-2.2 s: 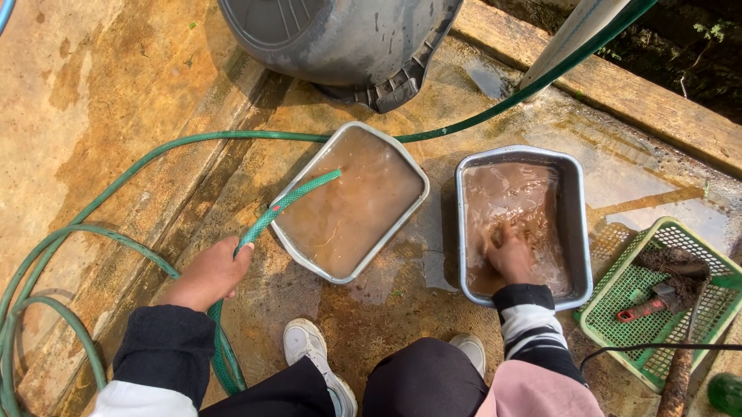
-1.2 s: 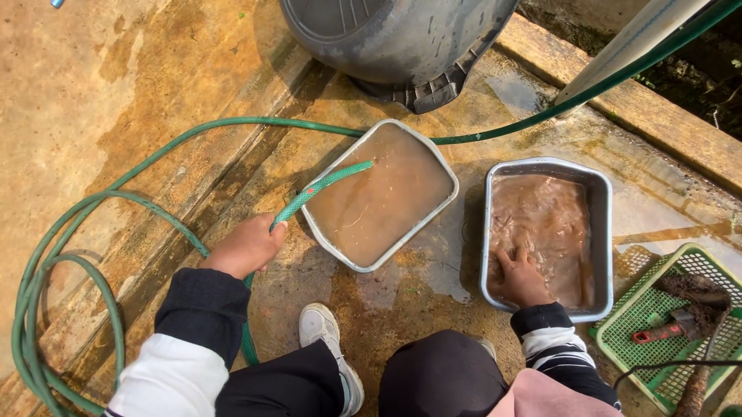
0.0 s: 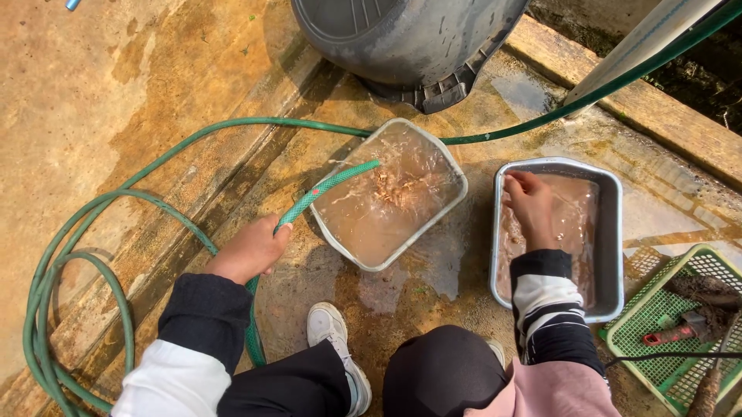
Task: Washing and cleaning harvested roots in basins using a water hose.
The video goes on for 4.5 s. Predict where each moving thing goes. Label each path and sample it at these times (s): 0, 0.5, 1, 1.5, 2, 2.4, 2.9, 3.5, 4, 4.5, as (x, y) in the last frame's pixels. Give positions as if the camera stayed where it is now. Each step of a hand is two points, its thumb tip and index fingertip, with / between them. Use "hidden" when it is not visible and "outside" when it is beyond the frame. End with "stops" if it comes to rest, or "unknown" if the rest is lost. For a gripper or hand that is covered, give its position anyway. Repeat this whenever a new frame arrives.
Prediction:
green garden hose: (300, 205) (310, 209) (311, 203) stops
small clump of roots: hidden hidden hidden hidden (536, 223) (413, 180) stops
small clump of roots: hidden hidden hidden hidden hidden hidden hidden hidden (504, 266) (528, 246)
left hand: (289, 226)/(281, 244) (297, 228)/(290, 244) (298, 224)/(289, 243) (301, 224)/(292, 240) stops
right hand: (507, 180)/(506, 174) (501, 231)/(506, 211) (514, 285)/(525, 269) (498, 282)/(505, 254) (526, 229)/(532, 217) (517, 185)/(518, 183) (498, 256)/(506, 233) (500, 285)/(504, 274) (499, 276)/(500, 261) (528, 244)/(529, 238)

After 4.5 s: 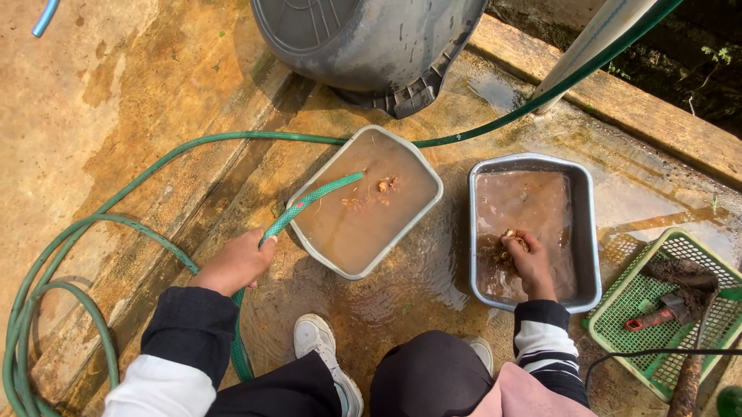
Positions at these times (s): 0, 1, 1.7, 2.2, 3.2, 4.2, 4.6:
right hand: (506, 239)/(508, 233) (512, 250)/(529, 236) (488, 258)/(501, 236) (485, 253)/(486, 241) (488, 266)/(485, 256) (532, 217)/(548, 207) (481, 206)/(503, 188)

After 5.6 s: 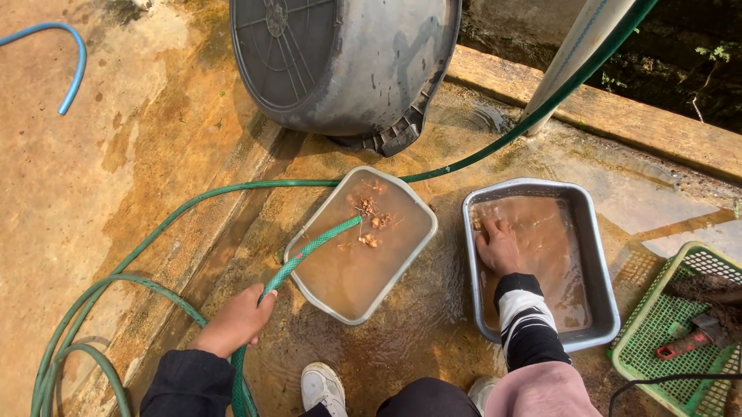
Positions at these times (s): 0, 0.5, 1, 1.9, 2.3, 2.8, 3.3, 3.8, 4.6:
right hand: (478, 236)/(482, 213) (473, 219)/(477, 219) (473, 265)/(481, 266) (440, 215)/(430, 210) (491, 284)/(498, 262) (489, 298)/(489, 283) (490, 312)/(497, 301) (492, 315)/(489, 306) (491, 263)/(487, 265)

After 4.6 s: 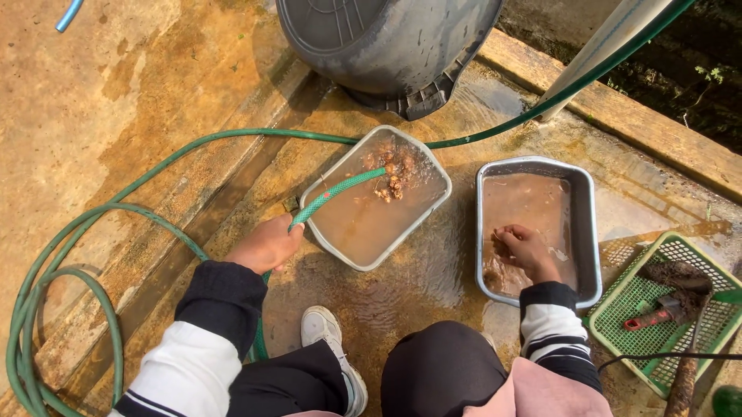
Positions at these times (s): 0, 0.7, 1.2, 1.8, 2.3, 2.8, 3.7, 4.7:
small clump of roots: hidden hidden hidden hidden (493, 265) (444, 202) hidden hidden
left hand: (300, 225)/(292, 238) (296, 228)/(289, 241) (293, 229)/(280, 248) (297, 228)/(286, 245) (298, 231)/(288, 245) (300, 228)/(293, 245) (302, 236)/(292, 253) (303, 227)/(294, 241)
right hand: (499, 233)/(493, 236) (534, 223)/(548, 209) (512, 261)/(525, 253) (493, 266)/(494, 259) (489, 272)/(490, 257) (442, 201)/(443, 181) (490, 212)/(493, 201) (508, 283)/(509, 278)

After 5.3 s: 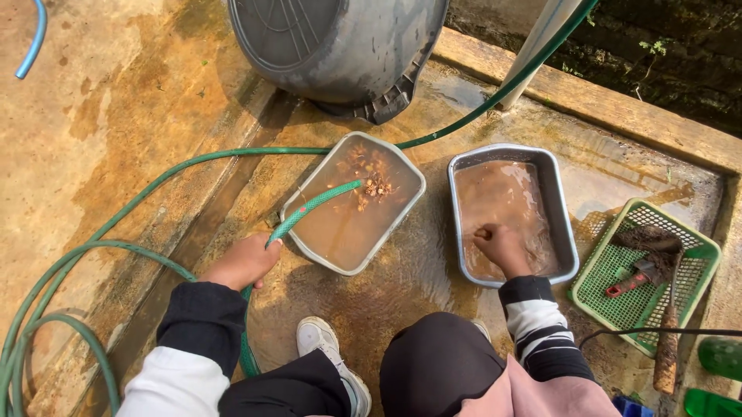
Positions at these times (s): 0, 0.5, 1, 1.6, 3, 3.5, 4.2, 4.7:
right hand: (477, 237)/(480, 233) (447, 205)/(448, 195) (475, 258)/(483, 251) (478, 260)/(483, 258) (478, 260)/(474, 242) (487, 263)/(486, 246) (502, 225)/(482, 224) (419, 200)/(423, 194)

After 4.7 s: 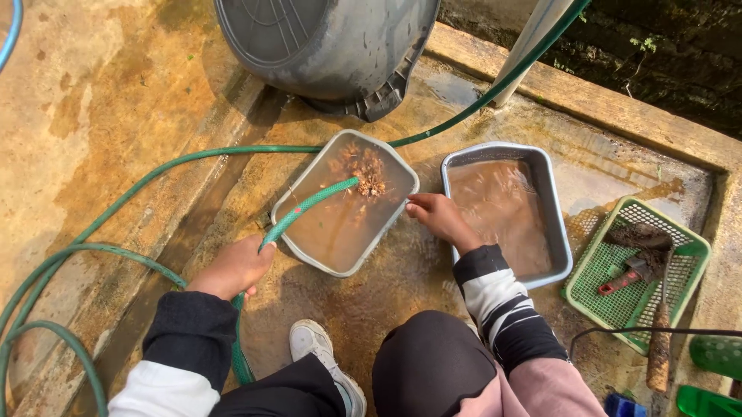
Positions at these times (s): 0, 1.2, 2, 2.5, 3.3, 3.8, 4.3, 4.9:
green garden hose: (285, 221) (290, 221) (280, 224) (276, 222) (270, 220) (265, 219) (256, 222) (337, 195)
dark blue-grey rectangular basin: (506, 215) (515, 220) (513, 198) (515, 177) (507, 172) (574, 220) (520, 151) (548, 176)
left hand: (273, 244)/(268, 260) (277, 242)/(270, 259) (267, 247)/(264, 262) (262, 244)/(262, 259) (257, 244)/(259, 255) (250, 243)/(251, 255) (243, 249)/(242, 257) (321, 216)/(317, 229)
right hand: (414, 203)/(417, 197) (542, 278)/(544, 290) (551, 233)/(550, 237) (561, 183)/(559, 188) (560, 176)/(556, 180) (636, 207)/(628, 217) (544, 119)/(554, 136) (604, 196)/(591, 215)

